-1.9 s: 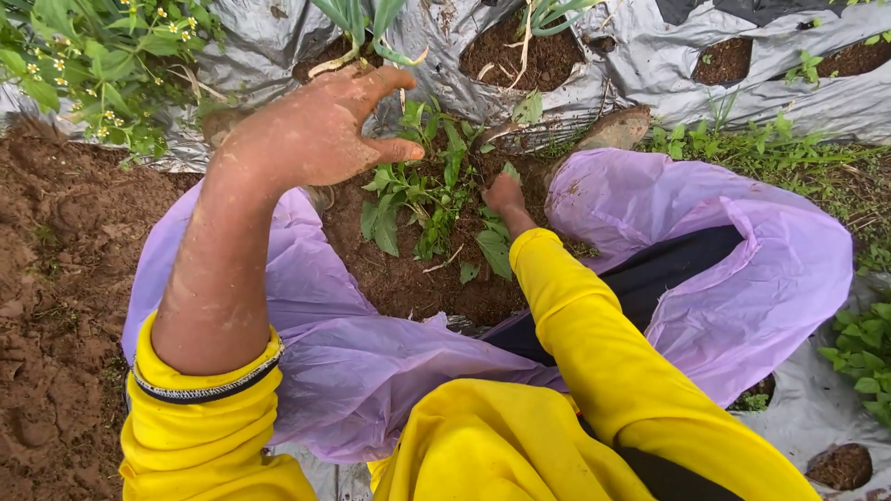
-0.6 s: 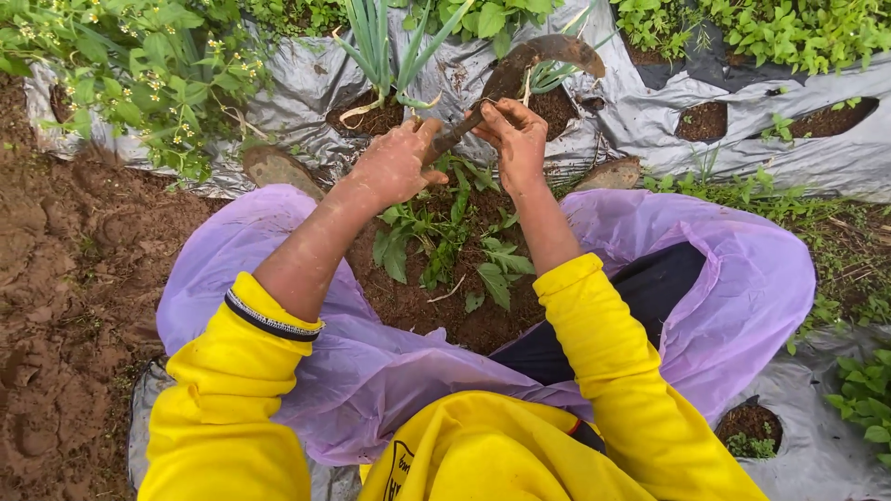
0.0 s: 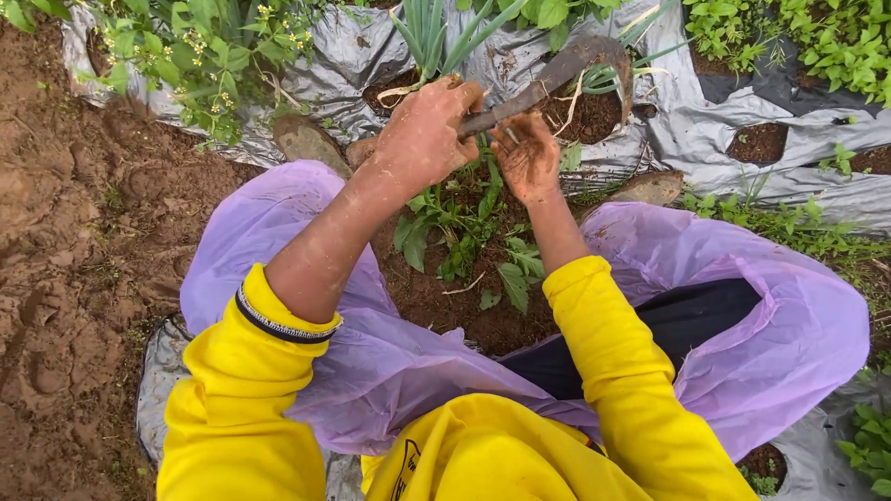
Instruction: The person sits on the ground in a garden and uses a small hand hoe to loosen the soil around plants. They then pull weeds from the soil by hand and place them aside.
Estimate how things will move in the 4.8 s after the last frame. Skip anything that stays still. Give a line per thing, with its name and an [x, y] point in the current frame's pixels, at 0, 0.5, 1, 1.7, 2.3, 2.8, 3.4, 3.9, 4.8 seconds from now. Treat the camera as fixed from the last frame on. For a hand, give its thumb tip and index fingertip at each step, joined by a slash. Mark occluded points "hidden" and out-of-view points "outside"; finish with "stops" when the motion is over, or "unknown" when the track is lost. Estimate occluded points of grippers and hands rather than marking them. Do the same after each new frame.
curved sickle with wooden handle: [521, 102] [496, 40] [490, 46] [491, 38] [498, 44] [496, 54] [491, 46] [486, 36] [530, 90]
bunch of pulled leafy weeds: [465, 230] [486, 212] [497, 223] [514, 212] [509, 217] [522, 232] [534, 222] [530, 207] [515, 245]
left hand: [458, 143]/[473, 114] [427, 110]/[438, 75] [435, 100]/[443, 64] [431, 102]/[438, 67] [433, 106]/[442, 76] [434, 113]/[443, 81] [430, 109]/[439, 76] [445, 99]/[444, 58] [474, 134]/[480, 105]
right hand: [530, 116]/[515, 118] [439, 228]/[420, 209] [465, 226]/[473, 198] [447, 213]/[437, 202] [456, 224]/[443, 206] [478, 224]/[479, 197] [446, 200]/[438, 188] [412, 174]/[416, 173] [495, 202]/[500, 205]

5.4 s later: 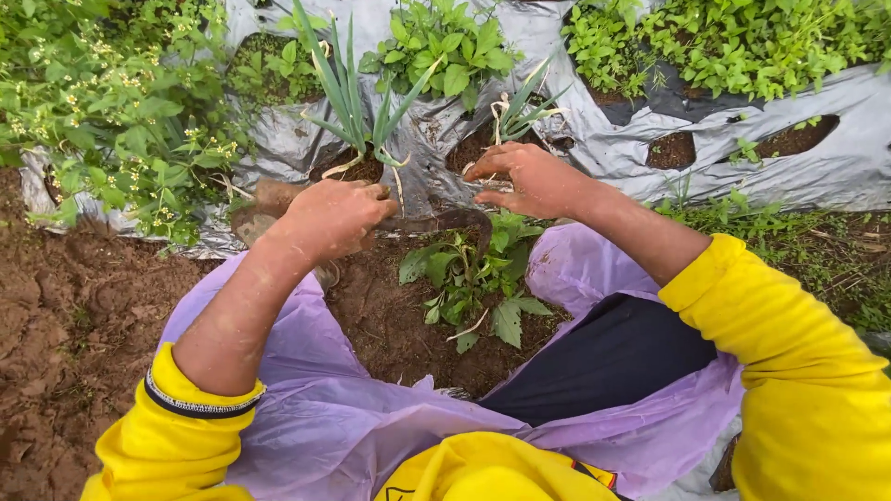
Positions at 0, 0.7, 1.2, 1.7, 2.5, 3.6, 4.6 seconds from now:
curved sickle with wooden handle: [411, 225] [422, 211] [418, 193] [431, 203] [430, 188] [419, 162] [385, 122]
left hand: [360, 228]/[386, 212] [373, 215]/[392, 203] [356, 196]/[356, 197] [372, 205]/[373, 205] [361, 207]/[377, 181] [350, 187]/[357, 168] [325, 167]/[331, 141]
right hand: [478, 193]/[473, 180] [474, 199]/[472, 197] [499, 191]/[491, 191] [487, 201]/[489, 201] [508, 180]/[505, 191] [514, 169]/[537, 191] [520, 172]/[510, 172]

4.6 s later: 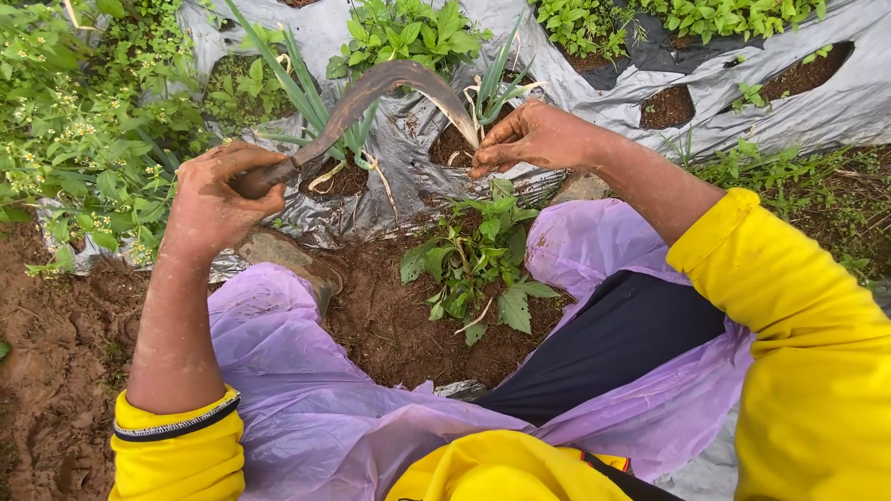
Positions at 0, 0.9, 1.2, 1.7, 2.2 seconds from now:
curved sickle with wooden handle: [331, 132] [348, 157] [351, 162] [355, 174] [405, 219]
left hand: [285, 185]/[285, 159] [280, 202]/[297, 174] [285, 206]/[301, 177] [300, 209]/[307, 185] [350, 228]/[371, 217]
right hand: [475, 162]/[468, 164] [495, 195]/[493, 192] [504, 191]/[489, 192] [506, 193]/[497, 196] [459, 184]/[455, 179]

